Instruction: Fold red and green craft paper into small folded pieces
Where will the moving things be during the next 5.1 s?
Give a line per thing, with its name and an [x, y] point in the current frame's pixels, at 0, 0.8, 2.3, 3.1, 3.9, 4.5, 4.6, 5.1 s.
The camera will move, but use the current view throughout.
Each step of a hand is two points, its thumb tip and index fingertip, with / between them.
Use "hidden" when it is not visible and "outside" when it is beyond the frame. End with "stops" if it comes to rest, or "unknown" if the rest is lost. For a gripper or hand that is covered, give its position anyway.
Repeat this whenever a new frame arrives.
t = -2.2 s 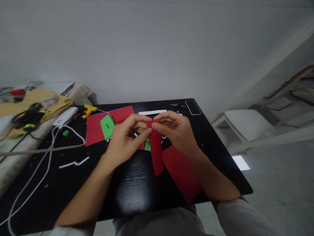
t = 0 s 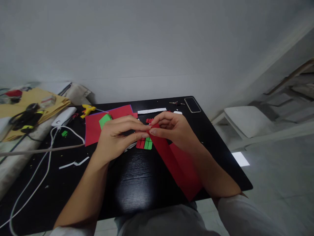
red paper strip: [166, 156] [166, 155] [159, 144] [158, 142] [154, 135] [157, 137] [157, 137] [157, 140]
left hand: [149, 135]/[152, 129] [149, 134]/[152, 129] [145, 130]/[142, 135] [141, 127]/[139, 130] [143, 123]/[142, 123] stops
right hand: [148, 133]/[152, 125] [148, 132]/[152, 125] [151, 126]/[152, 125] [148, 126]/[150, 127] [147, 129]/[149, 130] [147, 136]/[151, 143] [147, 135]/[152, 143] [149, 132]/[148, 132]

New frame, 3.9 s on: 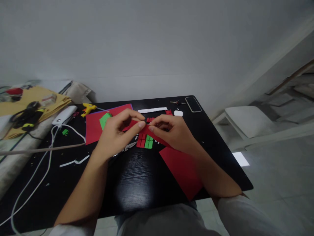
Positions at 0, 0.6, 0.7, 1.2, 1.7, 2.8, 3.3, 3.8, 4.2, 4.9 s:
red paper strip: [155, 134] [158, 136] [158, 137] [157, 140] [150, 135] [146, 134] [148, 136] [147, 133] stops
left hand: [143, 122]/[143, 122] [144, 123]/[143, 124] [144, 124]/[143, 124] [142, 123]/[142, 124] [144, 126]/[142, 126] [142, 128]/[139, 131] [147, 130]/[145, 133] stops
right hand: [148, 128]/[150, 129] [148, 135]/[152, 143] [148, 134]/[153, 142] [150, 131]/[148, 131] [148, 131]/[148, 133] [154, 132]/[155, 134] [152, 133]/[152, 135] [154, 131]/[153, 133] stops

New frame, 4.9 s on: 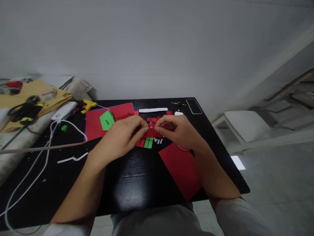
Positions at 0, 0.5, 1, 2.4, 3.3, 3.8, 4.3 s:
red paper strip: [146, 133] [138, 134] [142, 126] [155, 118] [162, 118] [168, 114] [175, 110]
left hand: [148, 128]/[146, 132] [149, 127]/[147, 131] [138, 122]/[136, 126] [148, 119]/[146, 122] [154, 124]/[153, 126] [153, 126]/[150, 131] [154, 128]/[152, 130]
right hand: [155, 129]/[155, 131] [157, 126]/[159, 128] [168, 113]/[169, 115] [156, 114]/[159, 119] [158, 110]/[159, 113] [169, 104]/[170, 107] [171, 103]/[171, 106]

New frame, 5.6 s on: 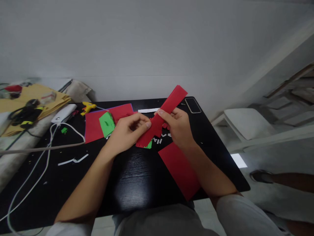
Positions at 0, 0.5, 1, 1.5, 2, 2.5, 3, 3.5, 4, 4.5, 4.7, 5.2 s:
red paper strip: [161, 117] [159, 121] [156, 128] [147, 131] [151, 125] [153, 120] [151, 124] [151, 120] [151, 121] [151, 123] [151, 124] [151, 121]
left hand: [152, 125]/[150, 127] [151, 124]/[150, 127] [149, 129]/[146, 133] [150, 125]/[148, 128] [150, 118]/[148, 120] [153, 123]/[150, 115] [153, 124]/[141, 121] [152, 123]/[146, 115] [152, 121]/[147, 118] [150, 119]/[145, 116] [150, 120]/[145, 118] [147, 118]/[138, 105]
right hand: [158, 109]/[159, 111] [156, 112]/[160, 108] [174, 101]/[178, 97] [178, 99]/[183, 95] [153, 127]/[148, 108] [153, 123]/[155, 107] [151, 123]/[152, 110] [152, 121]/[153, 112] [151, 122]/[150, 111] [151, 122]/[150, 114] [152, 120]/[152, 115] [152, 116]/[159, 105]

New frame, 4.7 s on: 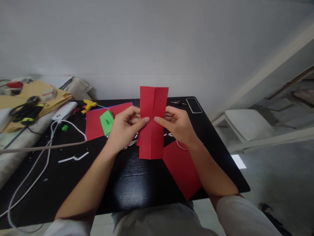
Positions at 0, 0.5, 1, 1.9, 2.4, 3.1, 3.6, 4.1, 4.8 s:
red paper strip: [153, 123] [152, 120] [150, 117] [150, 122] [150, 118] [151, 122] [151, 123] [148, 123] [146, 124]
left hand: [151, 118]/[146, 116] [149, 117]/[140, 103] [153, 122]/[149, 108] [152, 124]/[148, 113] [142, 111]/[140, 105] [136, 114]/[141, 108] [140, 120]/[144, 109] [147, 119]/[142, 118] [144, 116]/[141, 116]
right hand: [154, 118]/[153, 113] [154, 115]/[161, 104] [155, 117]/[156, 110] [154, 117]/[155, 115] [153, 121]/[153, 111] [152, 127]/[151, 119] [153, 128]/[152, 121] [152, 123]/[154, 119] [154, 118]/[157, 115]

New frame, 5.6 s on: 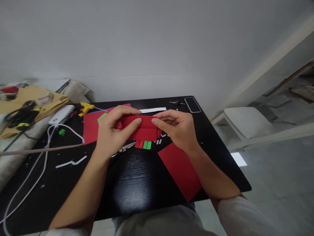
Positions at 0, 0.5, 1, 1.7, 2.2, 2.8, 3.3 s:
red paper strip: [141, 128] [143, 133] [144, 135] [144, 136] [144, 135] [144, 135] [144, 133]
left hand: [140, 120]/[140, 113] [141, 123]/[148, 122] stops

